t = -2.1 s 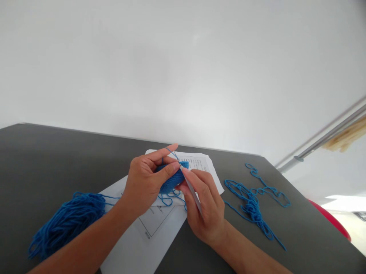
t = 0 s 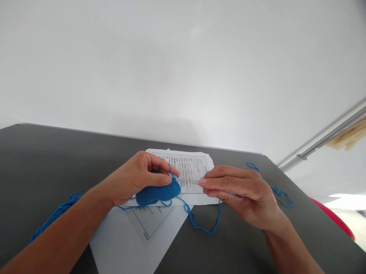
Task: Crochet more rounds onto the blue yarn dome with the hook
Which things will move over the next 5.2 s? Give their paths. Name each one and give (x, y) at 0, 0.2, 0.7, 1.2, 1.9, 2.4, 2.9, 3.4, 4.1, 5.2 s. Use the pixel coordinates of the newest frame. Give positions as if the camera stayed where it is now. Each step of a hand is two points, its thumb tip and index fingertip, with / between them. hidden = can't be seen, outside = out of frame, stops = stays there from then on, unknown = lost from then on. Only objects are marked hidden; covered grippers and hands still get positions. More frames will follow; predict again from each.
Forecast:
blue crocheted dome: (158, 190) (159, 191) (168, 186) (171, 185) (176, 182) (171, 179) (169, 177) (169, 173) (171, 176) (165, 174)
grey-handled crochet hook: (209, 185) (211, 185) (206, 172) (195, 174) (201, 174) (208, 176) (212, 178) (211, 179) (198, 187) (198, 183)
left hand: (177, 180)/(172, 185) (177, 181)/(177, 181) (183, 177)/(181, 176) (188, 174)/(186, 168) (187, 178)/(186, 160) (183, 174)/(183, 157) (181, 172)/(180, 157) (179, 170)/(180, 160) (184, 166)/(180, 150) (178, 161)/(174, 148)
right hand: (210, 192)/(199, 183) (211, 192)/(201, 183) (211, 167)/(202, 167) (200, 174)/(188, 169) (207, 171)/(196, 169) (208, 173)/(202, 170) (208, 175)/(205, 172) (205, 176)/(201, 173) (192, 186)/(185, 174) (195, 189)/(184, 176)

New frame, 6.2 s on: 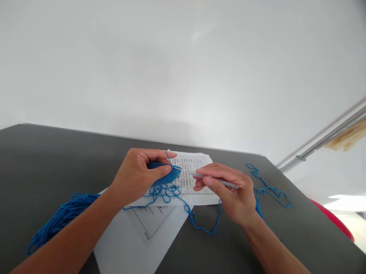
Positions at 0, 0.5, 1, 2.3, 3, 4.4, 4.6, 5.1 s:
blue crocheted dome: (165, 173) (170, 174) (172, 175) (161, 184) (160, 188) (177, 177) (177, 179) (174, 179)
grey-handled crochet hook: (208, 178) (196, 174) (193, 187) (204, 182) (209, 179) (199, 171) (201, 173) (208, 175)
left hand: (173, 167)/(171, 171) (177, 165)/(180, 155) (181, 162)/(181, 152) (178, 173)/(178, 165) (176, 178)/(174, 176) (186, 174)/(185, 161) (186, 176)/(186, 160) (183, 175)/(184, 160)
right hand: (202, 179)/(195, 173) (197, 169)/(190, 166) (188, 188)/(182, 169) (205, 188)/(195, 176) (209, 181)/(200, 175) (205, 167)/(194, 166) (206, 168)/(195, 167) (208, 172)/(203, 170)

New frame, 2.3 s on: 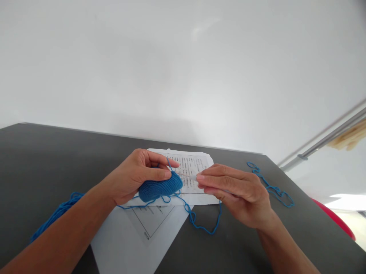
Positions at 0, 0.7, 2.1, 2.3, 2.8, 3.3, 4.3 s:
blue crocheted dome: (161, 186) (159, 189) (177, 178) (177, 180) (174, 180) (173, 179) (172, 170)
grey-handled crochet hook: (206, 183) (211, 181) (201, 172) (202, 174) (210, 176) (216, 178) (207, 181)
left hand: (178, 174)/(179, 166) (176, 179)/(174, 177) (186, 175)/(186, 161) (187, 177)/(187, 160) (184, 176)/(184, 160) (182, 174)/(183, 159) (184, 169)/(185, 164)
right hand: (207, 190)/(197, 178) (211, 183)/(202, 176) (207, 168)/(195, 166) (208, 169)/(196, 168) (210, 173)/(204, 171) (211, 176)/(208, 173) (198, 179)/(193, 174)

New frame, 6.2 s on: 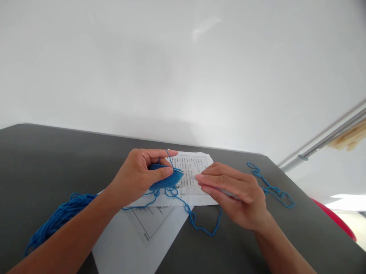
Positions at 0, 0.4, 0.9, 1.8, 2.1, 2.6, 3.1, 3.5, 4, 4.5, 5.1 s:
blue crocheted dome: (165, 177) (169, 173) (171, 174) (167, 183) (165, 184) (161, 186) (159, 189) (168, 186) (172, 186) (174, 181) (175, 181)
grey-handled crochet hook: (208, 184) (202, 171) (192, 185) (205, 179) (207, 180) (209, 183) (210, 186) (210, 174) (199, 174) stops
left hand: (177, 169)/(179, 159) (176, 166)/(178, 150) (182, 164)/(181, 151) (181, 168)/(181, 154) (179, 170)/(180, 160) (177, 176)/(176, 172) (177, 182)/(176, 177) (182, 178)/(182, 175) (187, 178)/(185, 177) (187, 177)/(185, 162) (187, 177)/(186, 156)
right hand: (204, 187)/(194, 180) (204, 165)/(195, 167) (188, 187)/(181, 168) (202, 186)/(194, 173) (206, 186)/(196, 176) (209, 189)/(198, 179) (211, 191)/(200, 182) (215, 170)/(205, 168) (203, 173)/(194, 167) (203, 170)/(194, 170) (206, 168)/(196, 168)

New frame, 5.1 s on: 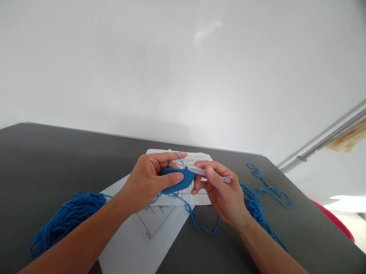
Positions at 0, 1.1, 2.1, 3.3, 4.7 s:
blue crocheted dome: (177, 180) (173, 178) (175, 172) (172, 180) (171, 172)
grey-handled crochet hook: (201, 172) (214, 176) (203, 181) (196, 183) (196, 171)
left hand: (189, 175)/(187, 156) (185, 173)/(182, 153) (182, 170)/(185, 154) (184, 163)/(180, 146) (182, 164)/(181, 147)
right hand: (207, 168)/(197, 168) (212, 173)/(208, 173) (194, 180)/(192, 176) (194, 193)/(187, 180) (198, 166)/(191, 165)

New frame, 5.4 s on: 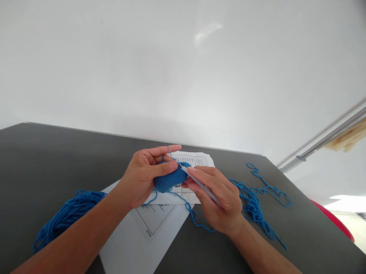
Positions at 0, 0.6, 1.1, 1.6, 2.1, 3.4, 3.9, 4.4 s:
blue crocheted dome: (172, 177) (170, 179) (165, 182) (167, 182) (173, 178) (179, 178) stops
grey-handled crochet hook: (197, 181) (209, 174) (209, 177) (208, 173) (195, 171) (201, 170) stops
left hand: (182, 162)/(181, 147) (182, 167)/(182, 155) (179, 174)/(181, 164) (179, 175)/(180, 165) (187, 170)/(186, 158) (188, 174)/(188, 158) stops
right hand: (192, 185)/(187, 170) (204, 180)/(201, 170) (206, 184)/(200, 175) (211, 170)/(205, 169) (198, 171)/(193, 168) (205, 166)/(197, 166) stops

